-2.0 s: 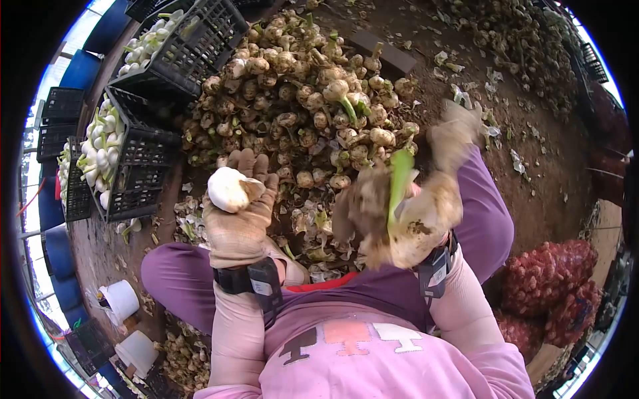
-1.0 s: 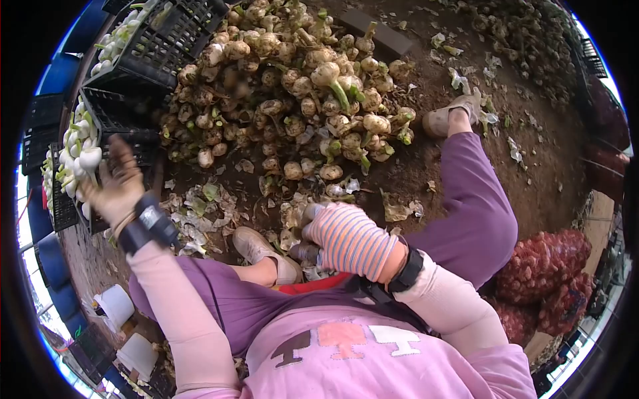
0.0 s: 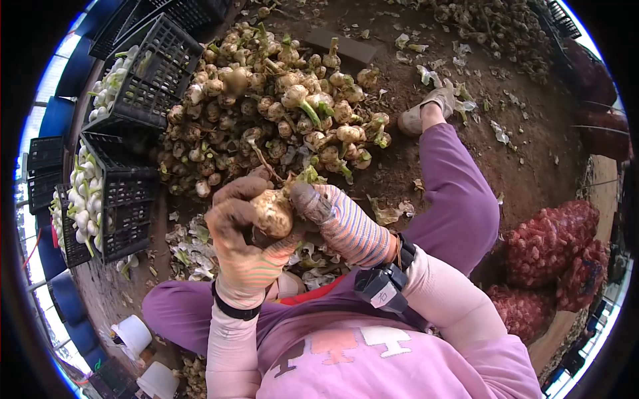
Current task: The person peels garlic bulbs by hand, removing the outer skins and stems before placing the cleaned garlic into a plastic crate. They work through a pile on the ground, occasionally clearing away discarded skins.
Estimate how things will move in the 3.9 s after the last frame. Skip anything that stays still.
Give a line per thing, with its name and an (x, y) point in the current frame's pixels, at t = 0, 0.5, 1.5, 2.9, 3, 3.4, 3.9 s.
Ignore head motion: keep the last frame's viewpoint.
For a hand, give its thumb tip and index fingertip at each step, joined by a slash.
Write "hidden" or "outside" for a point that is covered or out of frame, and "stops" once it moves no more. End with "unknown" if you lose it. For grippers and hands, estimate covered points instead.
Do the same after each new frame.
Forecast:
garlic bulb: (273, 212) (266, 238) (286, 209) (241, 196) (222, 212) hidden hidden
left hand: (307, 228)/(256, 206) (285, 244)/(233, 215) (281, 205)/(267, 181) (225, 207)/(219, 199) (195, 209)/(198, 196) (243, 162)/(244, 155) (311, 186)/(304, 153)
right hand: (295, 181)/(277, 214) (297, 223)/(281, 221) (306, 200)/(299, 180) (266, 216)/(278, 201) (275, 196)/(279, 195) (345, 126)/(336, 141) (333, 142)/(327, 150)

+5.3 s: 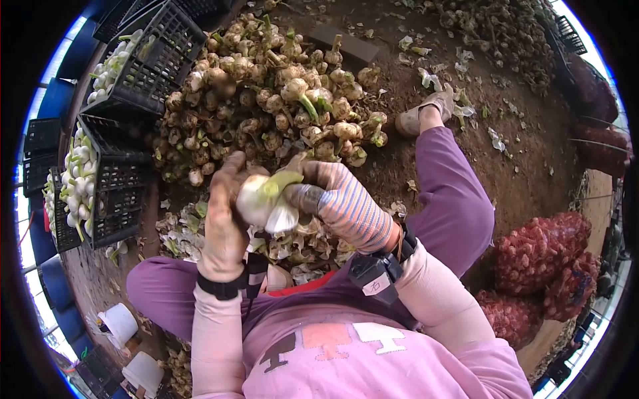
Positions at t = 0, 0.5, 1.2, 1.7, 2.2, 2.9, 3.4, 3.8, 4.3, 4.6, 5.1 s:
garlic bulb: (259, 199) (288, 234) (166, 201) (233, 212) hidden hidden hidden hidden hidden hidden hidden
garlic bulb: hidden hidden hidden hidden hidden (280, 195) (279, 213) (258, 217) (283, 213) (274, 212) (279, 207)
left hand: (224, 202)/(254, 161) (233, 229)/(278, 168) (158, 194)/(179, 167) (209, 197)/(233, 184) (284, 179)/(284, 166) (302, 210)/(285, 160) (294, 225)/(284, 177) (291, 226)/(252, 179) (303, 226)/(283, 180) (297, 222)/(269, 178) (303, 218)/(274, 168)
right hand: (289, 196)/(273, 193) (303, 169)/(292, 161) (302, 226)/(294, 211) (277, 165)/(273, 161) (326, 157)/(311, 147) (290, 164)/(273, 181) (291, 194)/(275, 203) (289, 201)/(271, 193) (295, 193)/(282, 192) (294, 191)/(283, 187) (296, 189)/(285, 181)

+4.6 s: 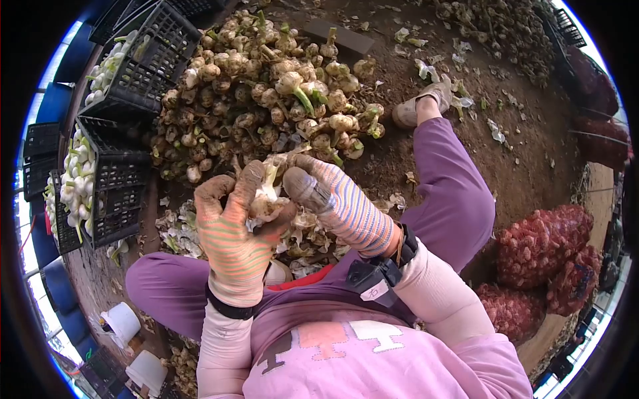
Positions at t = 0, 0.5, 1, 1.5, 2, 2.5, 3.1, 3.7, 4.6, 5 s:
garlic bulb: (265, 202) (270, 198) (260, 188) (237, 192) (253, 210) (246, 189) (258, 197) (206, 181) hidden hidden
garlic bulb: hidden hidden hidden hidden hidden hidden hidden hidden (238, 110) (263, 165)
left hand: (289, 213)/(258, 168) (294, 209)/(263, 158) (269, 195)/(252, 157) (249, 207)/(229, 169) (247, 235)/(246, 178) (230, 194)/(232, 171) (257, 200)/(251, 182) (179, 186)/(199, 161) (241, 112)/(240, 100) (293, 195)/(243, 144)
right hand: (282, 181)/(273, 178) (287, 179)/(276, 172) (285, 181)/(271, 170) (270, 184)/(263, 143) (291, 164)/(273, 151) (277, 176)/(272, 162) (261, 227)/(285, 195) (266, 232)/(269, 236) (262, 212)/(281, 203) (298, 147)/(265, 174)

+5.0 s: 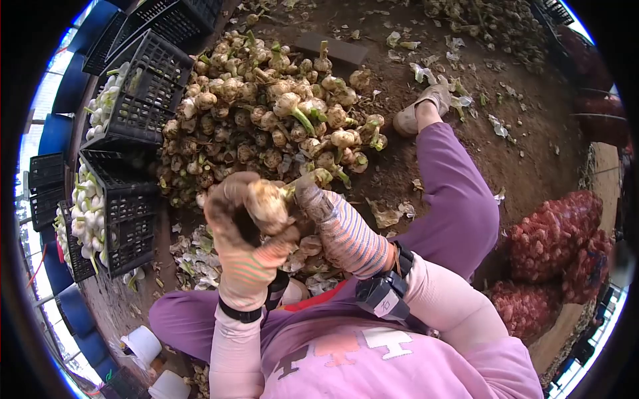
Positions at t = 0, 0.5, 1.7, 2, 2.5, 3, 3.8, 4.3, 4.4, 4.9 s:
garlic bulb: (268, 204) (254, 241) (238, 227) (210, 212) (254, 244) hidden hidden hidden hidden hidden
garlic bulb: hidden hidden hidden hidden hidden hidden (267, 216) (255, 252) (255, 251) (257, 264)
left hand: (299, 231)/(245, 186) (292, 267)/(224, 227) (214, 221)/(214, 206) (184, 219)/(194, 208) (207, 236)/(232, 226) (194, 166)/(194, 159) (285, 236)/(270, 189) (276, 258)/(249, 214) (277, 257)/(237, 214) (263, 283)/(261, 227)
right hand: (299, 185)/(271, 210) (290, 238)/(276, 224) (289, 255)/(276, 249) (287, 244)/(273, 214) (284, 180)/(278, 178) (300, 265)/(289, 252) (273, 208)/(268, 215) (279, 242)/(275, 243) (279, 244)/(275, 243) (279, 271)/(267, 259)

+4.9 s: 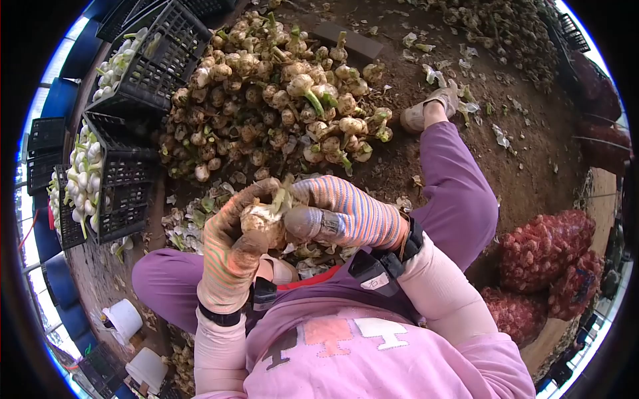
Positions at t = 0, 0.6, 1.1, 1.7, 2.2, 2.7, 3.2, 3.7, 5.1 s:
garlic bulb: (264, 223) (279, 212) (265, 202) (270, 215) (270, 205) (281, 201) (273, 198) (283, 222) (288, 227)
left hand: (271, 239)/(271, 188) (296, 220)/(276, 181) (276, 213)/(253, 172) (290, 235)/(269, 191) (294, 220)/(264, 184) (287, 218)/(275, 166) (280, 209)/(271, 170) (310, 248)/(292, 193) (296, 248)/(287, 204)
right hand: (288, 231)/(273, 221) (301, 201)/(290, 169) (306, 182)/(294, 179) (288, 223)/(292, 233) (297, 205)/(286, 159) (306, 193)/(295, 170) (313, 178)/(300, 169) (298, 231)/(300, 223) (299, 245)/(310, 228)

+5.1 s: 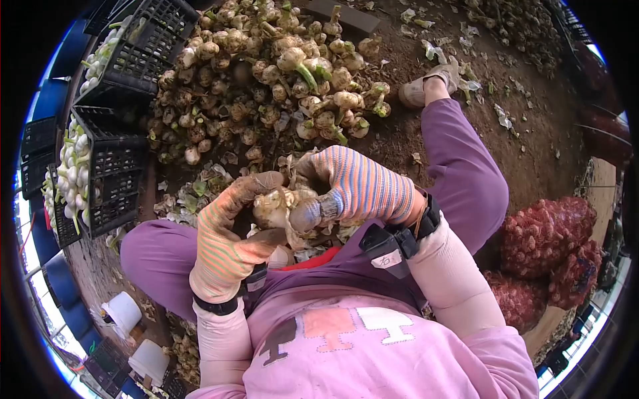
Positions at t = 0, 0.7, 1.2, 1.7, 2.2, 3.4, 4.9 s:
garlic bulb: (275, 207) (271, 205) (257, 195) (259, 205) (222, 186) (260, 199) (281, 198)
left hand: (285, 231)/(273, 181) (284, 226)/(271, 176) (270, 207)/(242, 158) (263, 214)/(253, 169) (224, 206)/(221, 155) (269, 230)/(259, 179) (266, 200)/(280, 152)
right hand: (287, 227)/(300, 207) (285, 214)/(300, 201) (291, 143)/(289, 149) (281, 163)/(278, 158) (290, 176)/(284, 178) (274, 215)/(282, 196) (291, 131)/(262, 119)

